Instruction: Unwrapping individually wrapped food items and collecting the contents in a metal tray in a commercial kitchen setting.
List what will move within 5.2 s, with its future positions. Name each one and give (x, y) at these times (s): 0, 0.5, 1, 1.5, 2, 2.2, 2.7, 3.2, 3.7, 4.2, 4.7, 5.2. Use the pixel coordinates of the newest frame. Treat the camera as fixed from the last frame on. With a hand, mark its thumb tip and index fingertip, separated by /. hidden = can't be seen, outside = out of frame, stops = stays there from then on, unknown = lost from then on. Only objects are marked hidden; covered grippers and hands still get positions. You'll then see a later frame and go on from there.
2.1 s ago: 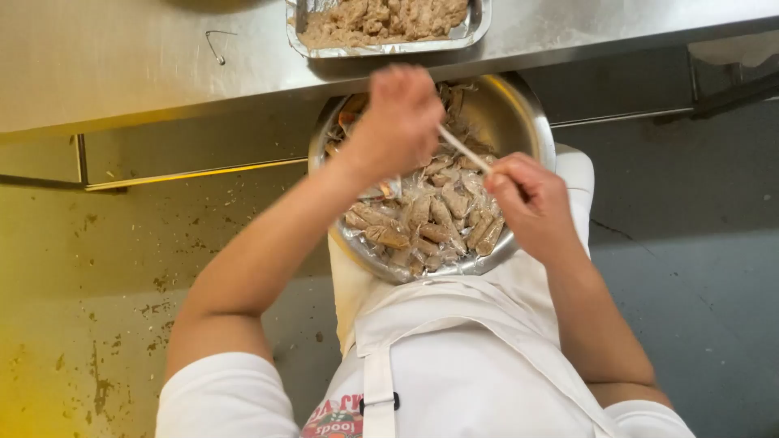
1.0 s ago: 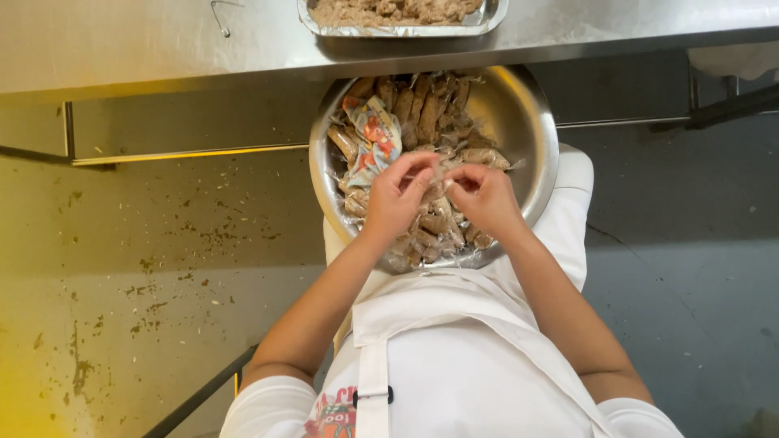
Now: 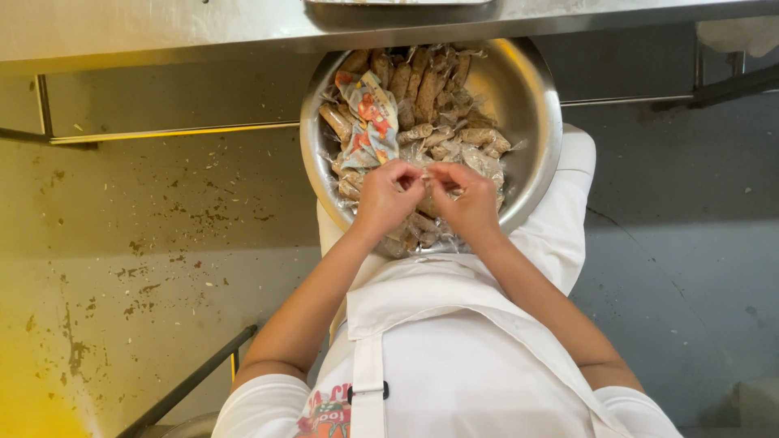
patterned cloth rag: (369, 119) (382, 117) (401, 173) (381, 113) (430, 147) stops
plastic-wrapped sausage: (427, 191) (441, 177) (415, 179) (437, 152) hidden hidden hidden hidden hidden hidden hidden hidden
plastic-wrapped sausage: hidden hidden hidden hidden hidden (477, 151) (447, 187) (448, 182) (488, 146) (441, 157) (458, 195) (458, 181)
left hand: (426, 182)/(426, 179) (389, 142)/(393, 141) (412, 170)/(409, 163) (378, 137)/(379, 112) unknown
right hand: (429, 183)/(426, 171) (443, 160)/(435, 161) (412, 174)/(411, 185) (444, 164)/(438, 166) (473, 154)/(465, 141) (477, 143)/(472, 146) (451, 175)/(443, 187) (445, 167)/(438, 178) (508, 159)/(499, 170) (456, 159)/(452, 162) (459, 179)/(462, 179) (460, 178)/(460, 170)

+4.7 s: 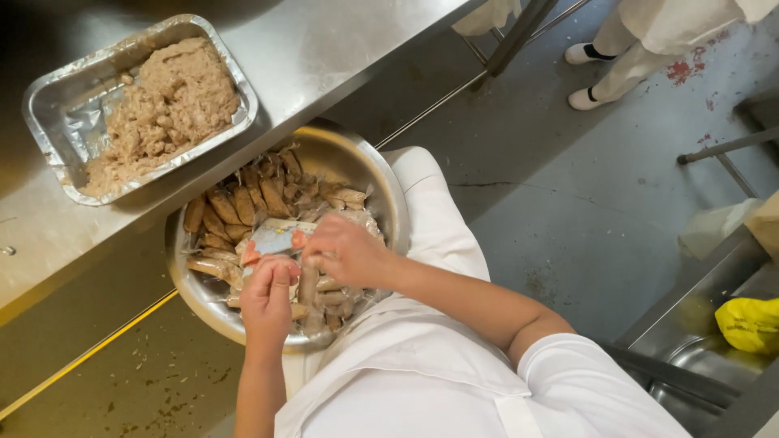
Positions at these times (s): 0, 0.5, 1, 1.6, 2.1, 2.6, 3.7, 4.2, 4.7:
patterned cloth rag: (275, 241) (275, 241) (275, 241) (275, 241) (298, 261) (282, 291) (273, 246) stops
plastic-wrapped sausage: (308, 277) (307, 264) (312, 279) (310, 255) (315, 259) (309, 288) hidden hidden hidden
plastic-wrapped sausage: hidden hidden hidden hidden hidden hidden (306, 226) (297, 274) (326, 261)
left hand: (286, 261)/(300, 273) (308, 259)/(308, 258) (314, 275)/(313, 271) (281, 223)/(285, 227) (297, 269)/(288, 252) (239, 270)/(249, 271) (308, 242)/(317, 240) (242, 230)/(262, 239) (316, 266)/(314, 245)
right hand: (302, 263)/(306, 262) (311, 258)/(306, 253) (313, 273)/(310, 265) (302, 235)/(291, 236) (312, 252)/(309, 257) (308, 280)/(310, 288) (321, 236)/(305, 225) (295, 264)/(295, 273) (323, 253)/(314, 261)

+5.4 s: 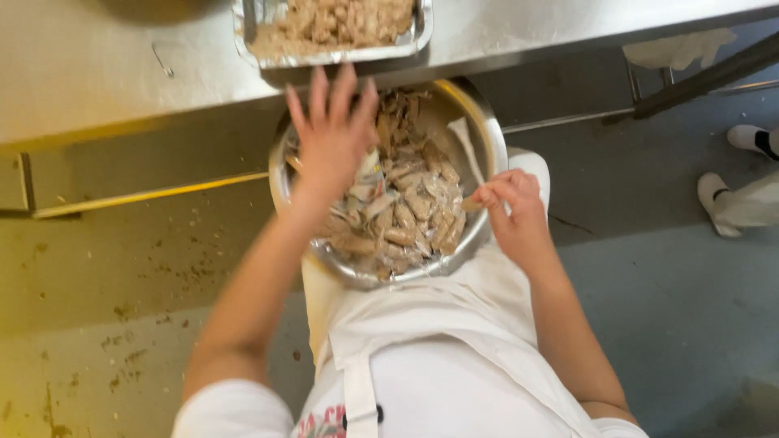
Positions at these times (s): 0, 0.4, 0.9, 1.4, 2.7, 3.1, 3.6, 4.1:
patterned cloth rag: (368, 183) (368, 183) (368, 183) (368, 183) (368, 183) (368, 183) (368, 183) (390, 199)
open metal safety pin: (162, 58) (162, 58) (162, 58) (187, 84) hidden hidden hidden hidden
plastic-wrapped sausage: (475, 195) (406, 190) (382, 207) (399, 172) (421, 198) (408, 206) (414, 200) (405, 210)
left hand: (379, 122)/(373, 75) (388, 187)/(398, 194) (274, 102)/(264, 84) (198, 101)/(188, 86) (422, 199)/(422, 194) (405, 208)/(405, 210) (414, 172)/(413, 169) (388, 205)/(379, 190)
right hand: (476, 192)/(468, 200) (401, 158)/(398, 162) (392, 202)/(390, 196) (417, 165)/(415, 165) (429, 197)/(422, 204) (411, 207)/(415, 202) (422, 190)/(412, 188) (408, 199)/(399, 203)

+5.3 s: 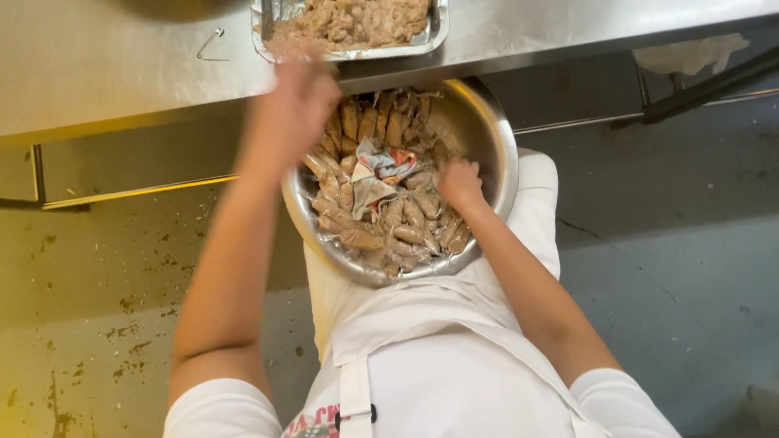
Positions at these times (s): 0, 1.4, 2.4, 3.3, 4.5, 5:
plastic-wrapped sausage: hidden (418, 204) (495, 158) (417, 205) (431, 211) (441, 199)
left hand: (337, 99)/(318, 61) (371, 136)/(374, 130) (384, 105)/(373, 51) (411, 202)/(413, 198) (423, 204)/(421, 205) (436, 171)/(437, 170)
right hand: (443, 170)/(450, 169) (421, 190)/(413, 202) (490, 159)/(483, 168) (416, 201)/(416, 196) (433, 205)/(429, 193) (442, 184)/(433, 188)

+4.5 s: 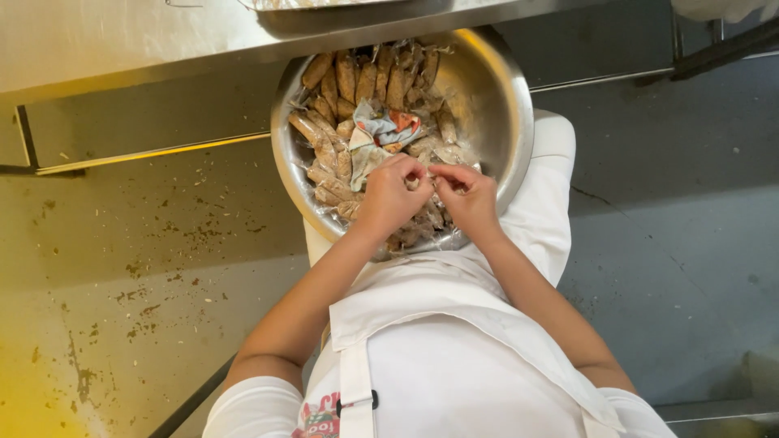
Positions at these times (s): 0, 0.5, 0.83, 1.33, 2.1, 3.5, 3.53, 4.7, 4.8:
patterned cloth rag: (379, 137) (379, 137) (389, 121) (386, 152) (358, 114) stops
plastic-wrapped sausage: (433, 186) (445, 173) (456, 165) (416, 172) hidden hidden hidden hidden hidden
plastic-wrapped sausage: hidden hidden hidden hidden (439, 177) (389, 153) (386, 146) (415, 123) (411, 138)
left hand: (425, 178)/(423, 180) (439, 141)/(440, 140) (419, 143)/(420, 132) (384, 129)/(391, 128) unknown
right hand: (435, 178)/(431, 165) (446, 156)/(436, 161) (450, 145)/(443, 144) (413, 165)/(408, 175) (432, 175)/(436, 170) (400, 167)/(390, 183) (403, 168)/(396, 184) (412, 117)/(400, 125) (407, 123)/(396, 136)

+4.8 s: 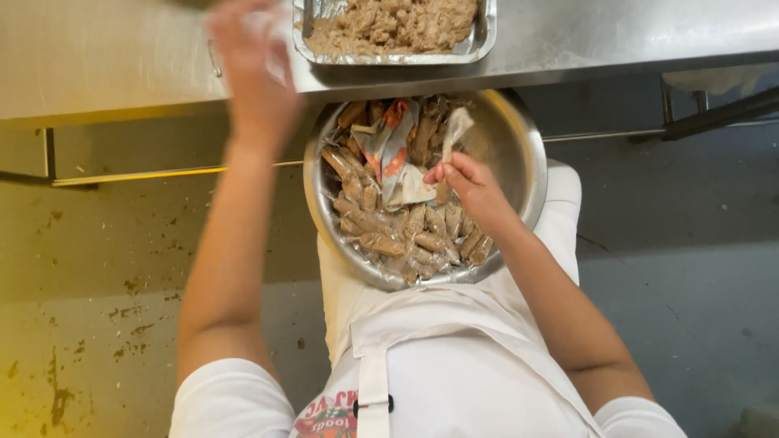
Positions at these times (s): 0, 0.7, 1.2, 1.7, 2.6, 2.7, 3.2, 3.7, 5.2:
patterned cloth rag: (394, 153) (394, 153) (394, 153) (394, 153) (394, 153) (394, 153) (401, 150) (455, 184) (425, 179)
plastic-wrapped sausage: (446, 180) (500, 164) (461, 204) (442, 204) (433, 226) (432, 234) (449, 229) (448, 220) hidden
left hand: (292, 46)/(302, 31) (453, 135)/(454, 130) (468, 196)/(468, 169) (434, 186)/(442, 188) (431, 230)/(433, 220) (429, 229)/(431, 222) (417, 184)/(417, 178) (445, 188)/(450, 192) (395, 61)/(437, 4)
right hand: (443, 167)/(432, 177) (513, 174)/(501, 184) (470, 194)/(471, 200) (439, 197)/(441, 194) (435, 222)/(440, 214) (431, 227)/(432, 220) (447, 202)/(438, 205) (444, 211)/(440, 214) (474, 51)/(485, 30)

